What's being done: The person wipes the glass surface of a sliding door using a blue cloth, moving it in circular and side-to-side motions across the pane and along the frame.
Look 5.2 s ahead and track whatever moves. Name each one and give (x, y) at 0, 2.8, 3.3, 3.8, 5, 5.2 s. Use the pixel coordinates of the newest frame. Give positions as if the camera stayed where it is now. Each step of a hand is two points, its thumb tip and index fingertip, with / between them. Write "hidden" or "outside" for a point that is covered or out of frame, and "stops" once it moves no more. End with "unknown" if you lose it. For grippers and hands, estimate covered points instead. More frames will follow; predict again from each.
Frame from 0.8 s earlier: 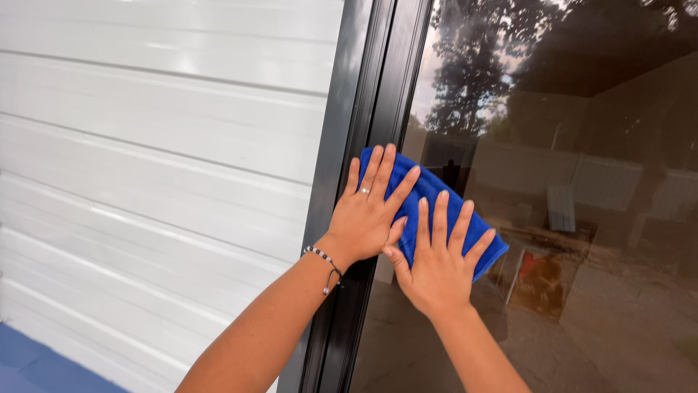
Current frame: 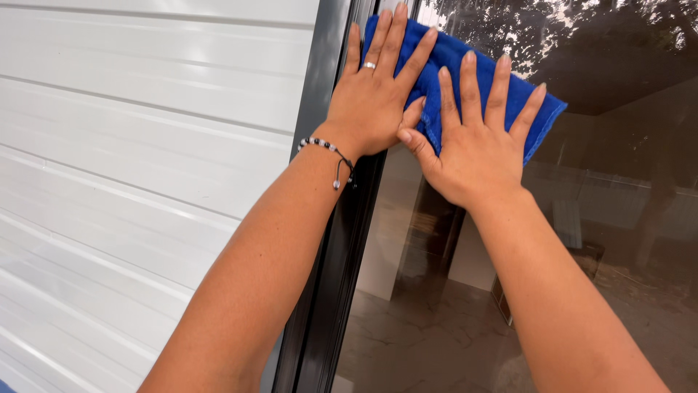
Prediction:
blue cloth: (458, 90) outside outside outside outside outside
left hand: (432, 101)/(438, 33) outside outside outside outside outside
right hand: (403, 136)/(445, 71) outside outside outside outside outside

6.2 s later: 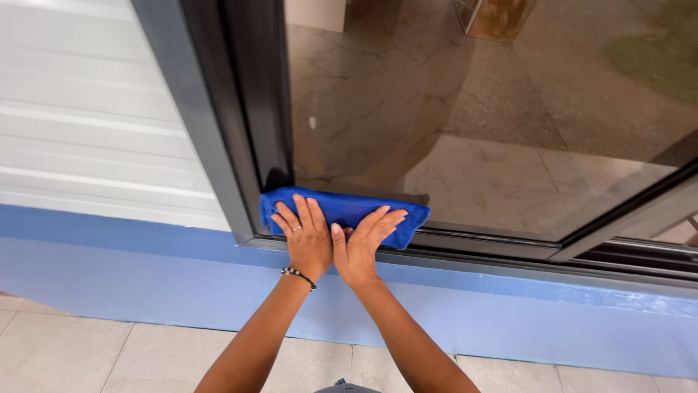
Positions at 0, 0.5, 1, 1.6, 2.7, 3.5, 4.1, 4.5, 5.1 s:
blue cloth: (344, 216) (418, 223) (486, 227) (513, 199) (372, 167) (533, 173) (547, 176) (561, 150) (446, 102)
left hand: (338, 225)/(312, 194) (399, 223)/(391, 202) (465, 228)/(468, 206) (493, 211)/(481, 179) (366, 177)/(339, 140) (530, 192)/(530, 148) (550, 189)/(554, 143) (546, 170)/(561, 117) (429, 126)/(429, 46)
right hand: (336, 230)/(386, 209) (417, 229)/(468, 216) (483, 234)/(537, 220) (496, 210)/(564, 192) (367, 185)/(429, 158) (527, 191)/(587, 171) (550, 184)/(582, 157) (553, 172)/(607, 124) (447, 130)/(481, 91)

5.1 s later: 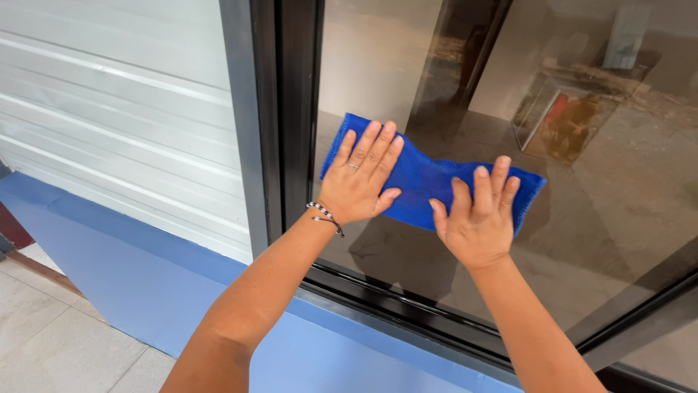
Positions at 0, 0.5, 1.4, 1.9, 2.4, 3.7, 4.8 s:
blue cloth: (428, 183) (391, 180) (616, 190) (638, 171) (506, 122) (631, 116) outside
left hand: (407, 198)/(410, 140) (383, 194)/(381, 137) (590, 202)/(599, 146) (614, 186)/(654, 128) (492, 139)/(499, 77) (611, 131)/(652, 57) outside
right hand: (434, 208)/(463, 181) (397, 219)/(408, 176) (603, 227)/(669, 179) (618, 204)/(677, 157) (493, 152)/(535, 100) (641, 145)/(678, 95) outside

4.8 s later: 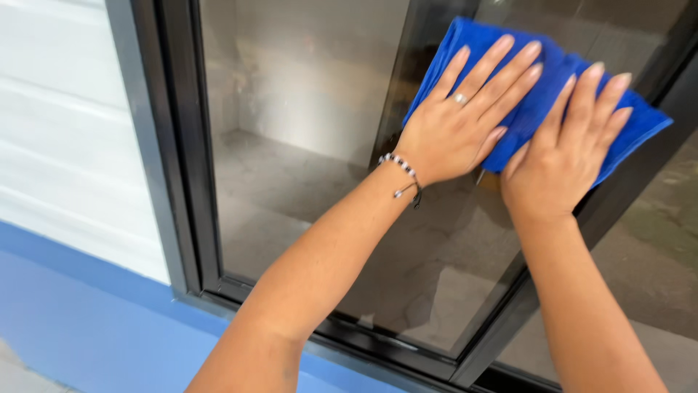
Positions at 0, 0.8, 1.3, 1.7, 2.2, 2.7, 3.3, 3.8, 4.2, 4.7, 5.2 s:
blue cloth: (534, 106) (317, 36) (296, 43) (402, 44) (558, 58) (544, 80) outside (326, 5) outside outside outside
left hand: (504, 137)/(535, 79) (302, 63)/outside (290, 62)/outside (387, 70)/outside (529, 88)/(559, 8) (510, 103)/(555, 38) (360, 18)/outside (309, 20)/outside outside (539, 7)/outside (561, 33)/outside
right hand: (534, 136)/(567, 90) (321, 55)/outside (306, 66)/outside (406, 68)/outside (553, 87)/(597, 15) (543, 105)/(597, 47) (376, 19)/outside (333, 43)/outside (370, 21)/outside (564, 26)/outside (587, 36)/outside

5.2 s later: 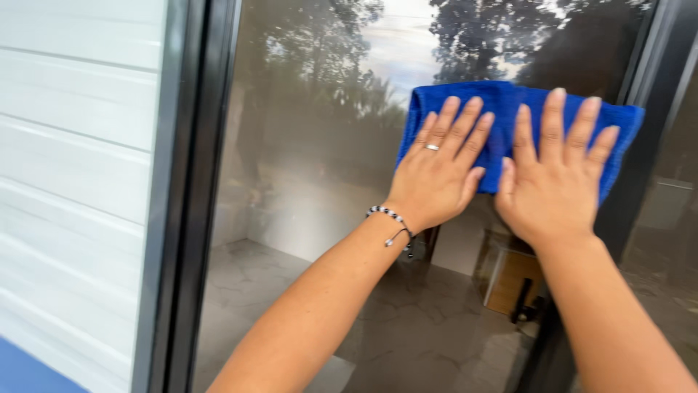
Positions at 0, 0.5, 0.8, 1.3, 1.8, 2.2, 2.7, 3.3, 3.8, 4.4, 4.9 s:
blue cloth: (510, 142) (451, 115) (381, 100) (328, 106) (409, 99) (513, 101) (532, 106) (412, 79) (343, 72) (377, 78) (513, 99)
left hand: (486, 169)/(493, 118) (434, 147)/(437, 92) (362, 130)/(362, 76) (314, 129)/(311, 77) (393, 127)/(398, 71) (492, 129)/(501, 67) (502, 137)/(514, 73) (394, 108)/(393, 49) (331, 97)/(324, 42) (359, 101)/(360, 46) (484, 117)/(497, 59)
right hand: (504, 171)/(523, 112) (452, 143)/(466, 87) (377, 129)/(388, 75) (326, 128)/(326, 81) (411, 131)/(416, 78) (515, 133)/(526, 73) (529, 143)/(544, 79) (413, 110)/(432, 51) (338, 99)/(347, 45) (385, 109)/(390, 54) (515, 129)/(535, 72)

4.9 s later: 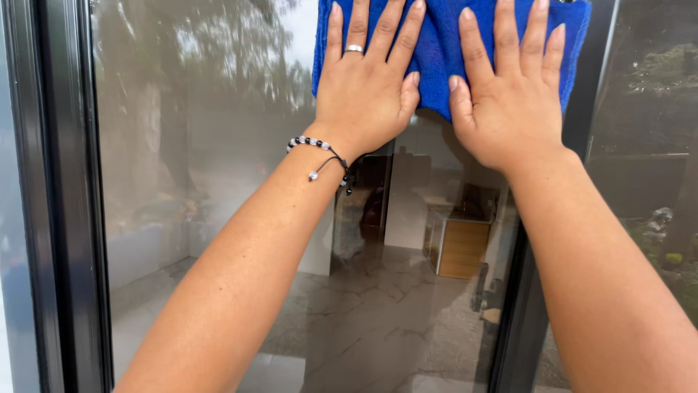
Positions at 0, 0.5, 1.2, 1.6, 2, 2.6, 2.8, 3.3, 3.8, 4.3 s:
blue cloth: (445, 52) (444, 88) (481, 25) (444, 238) (458, 176) (452, 244) (460, 281) (451, 362) outside outside
left hand: (417, 78)/(423, 7) (422, 125)/(439, 57) (457, 67)/outside (439, 268)/(446, 222) (446, 213)/(465, 163) (454, 256)/(461, 222) (452, 291)/(462, 257) (450, 376)/(460, 344) outside outside
right hand: (452, 87)/(464, 19) (446, 126)/(464, 56) (480, 65)/outside (458, 261)/(495, 214) (471, 202)/(521, 158) (474, 249)/(516, 221) (472, 284)/(519, 260) (469, 391)/(519, 366) outside outside

